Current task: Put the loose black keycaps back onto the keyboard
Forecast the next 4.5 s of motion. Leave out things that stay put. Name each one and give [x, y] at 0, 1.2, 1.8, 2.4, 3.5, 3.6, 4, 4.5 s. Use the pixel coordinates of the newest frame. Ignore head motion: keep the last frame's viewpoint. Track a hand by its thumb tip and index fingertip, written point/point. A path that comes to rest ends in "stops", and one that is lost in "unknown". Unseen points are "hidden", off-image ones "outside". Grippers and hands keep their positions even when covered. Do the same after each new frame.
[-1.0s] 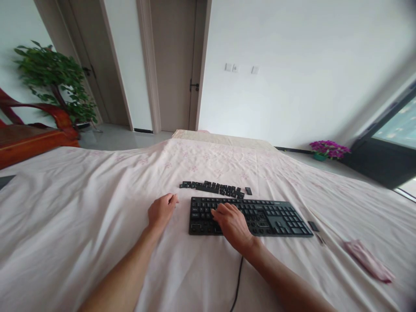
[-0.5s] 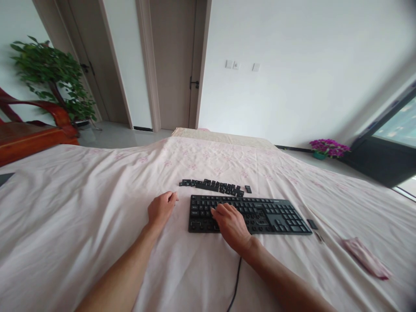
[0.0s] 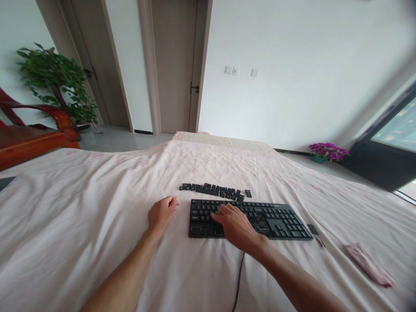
small black keycap: [206, 185] [211, 179] [215, 191] hidden hidden hidden hidden hidden
right hand: [223, 220]/[212, 217] [213, 179]/[212, 179] [216, 192]/[213, 190] [220, 219]/[220, 221] [221, 218]/[218, 219] [221, 218]/[218, 218] [221, 220]/[218, 222] [227, 228]/[219, 227]

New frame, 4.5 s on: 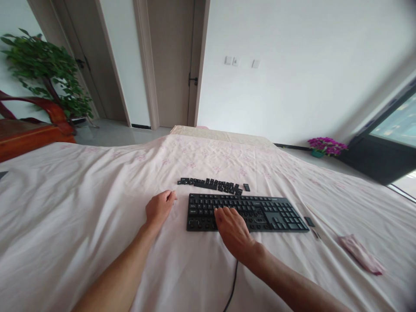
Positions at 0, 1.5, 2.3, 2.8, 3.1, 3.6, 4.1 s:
small black keycap: [208, 180] [210, 175] [197, 195] [199, 203] [200, 204] [200, 209] [201, 211]
left hand: [175, 193]/[175, 201] [174, 191]/[175, 200] [195, 193]/[193, 191] [198, 197]/[197, 202] [199, 198]/[199, 201] [198, 204]/[199, 208] [200, 206]/[199, 209]
right hand: [225, 222]/[217, 221] [212, 175]/[210, 174] [199, 197]/[194, 193] [201, 204]/[198, 210] [202, 207]/[200, 211] [201, 212]/[199, 214] [200, 216]/[198, 218]

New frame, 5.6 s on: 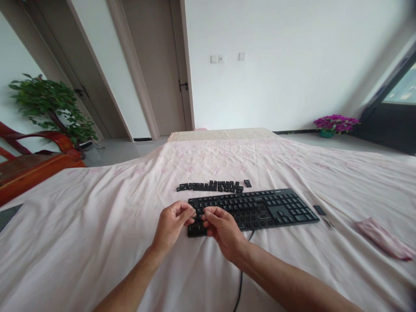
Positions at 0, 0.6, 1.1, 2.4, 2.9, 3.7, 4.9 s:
small black keycap: [203, 213] [212, 219] [212, 219] hidden hidden hidden hidden
small black keycap: [211, 182] [211, 182] [211, 182] [211, 182] [211, 182] hidden [225, 198]
left hand: [196, 210]/[195, 214] [211, 217]/[210, 213] [210, 217]/[207, 213] [185, 206]/[188, 201] stops
right hand: [205, 213]/[205, 211] [210, 225]/[211, 217] [211, 225]/[213, 218] [224, 215]/[220, 213] [226, 217]/[223, 222] [213, 177]/[213, 179] [225, 197]/[222, 195]

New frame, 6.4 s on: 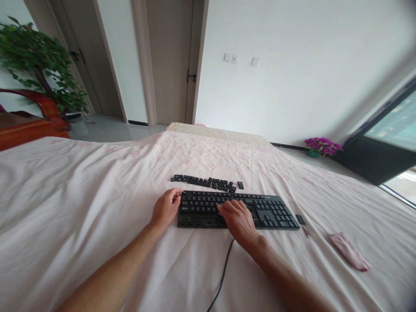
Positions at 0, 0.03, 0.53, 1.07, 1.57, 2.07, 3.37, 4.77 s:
right hand: [221, 212]/[218, 209] [221, 212]/[218, 210] [229, 218]/[215, 209] [215, 174]/[214, 177] [210, 173]/[209, 174] unknown

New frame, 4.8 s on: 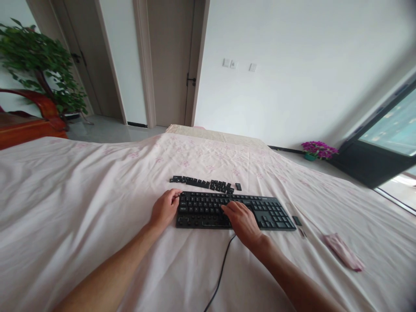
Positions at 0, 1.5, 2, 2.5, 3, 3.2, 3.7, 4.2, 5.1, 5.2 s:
left hand: [176, 198]/[182, 193] [176, 198]/[182, 193] [176, 198]/[182, 193] [177, 198]/[181, 192] [184, 200]/[183, 192] stops
right hand: [228, 212]/[222, 211] [230, 218]/[220, 210] [237, 213]/[223, 205] [240, 213]/[227, 203] [239, 215]/[226, 207] [237, 215]/[225, 208] [243, 214]/[229, 206] [236, 199]/[228, 193] [211, 176]/[210, 176] [210, 175]/[209, 175]

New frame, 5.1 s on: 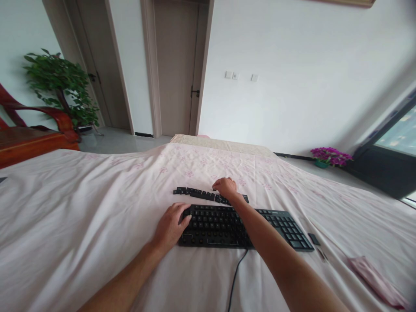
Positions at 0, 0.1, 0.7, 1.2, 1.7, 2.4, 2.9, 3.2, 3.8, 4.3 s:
small black keycap: [214, 190] [214, 189] [215, 187] [235, 219] [235, 225] [234, 225] hidden hidden hidden hidden
right hand: [216, 188]/[215, 187] [215, 187]/[214, 186] [215, 187]/[215, 187] [237, 219]/[232, 217] [237, 228]/[232, 226] [236, 229]/[233, 228] [245, 237]/[232, 227] [243, 216]/[231, 213] [222, 191]/[222, 190] [221, 189]/[221, 189]

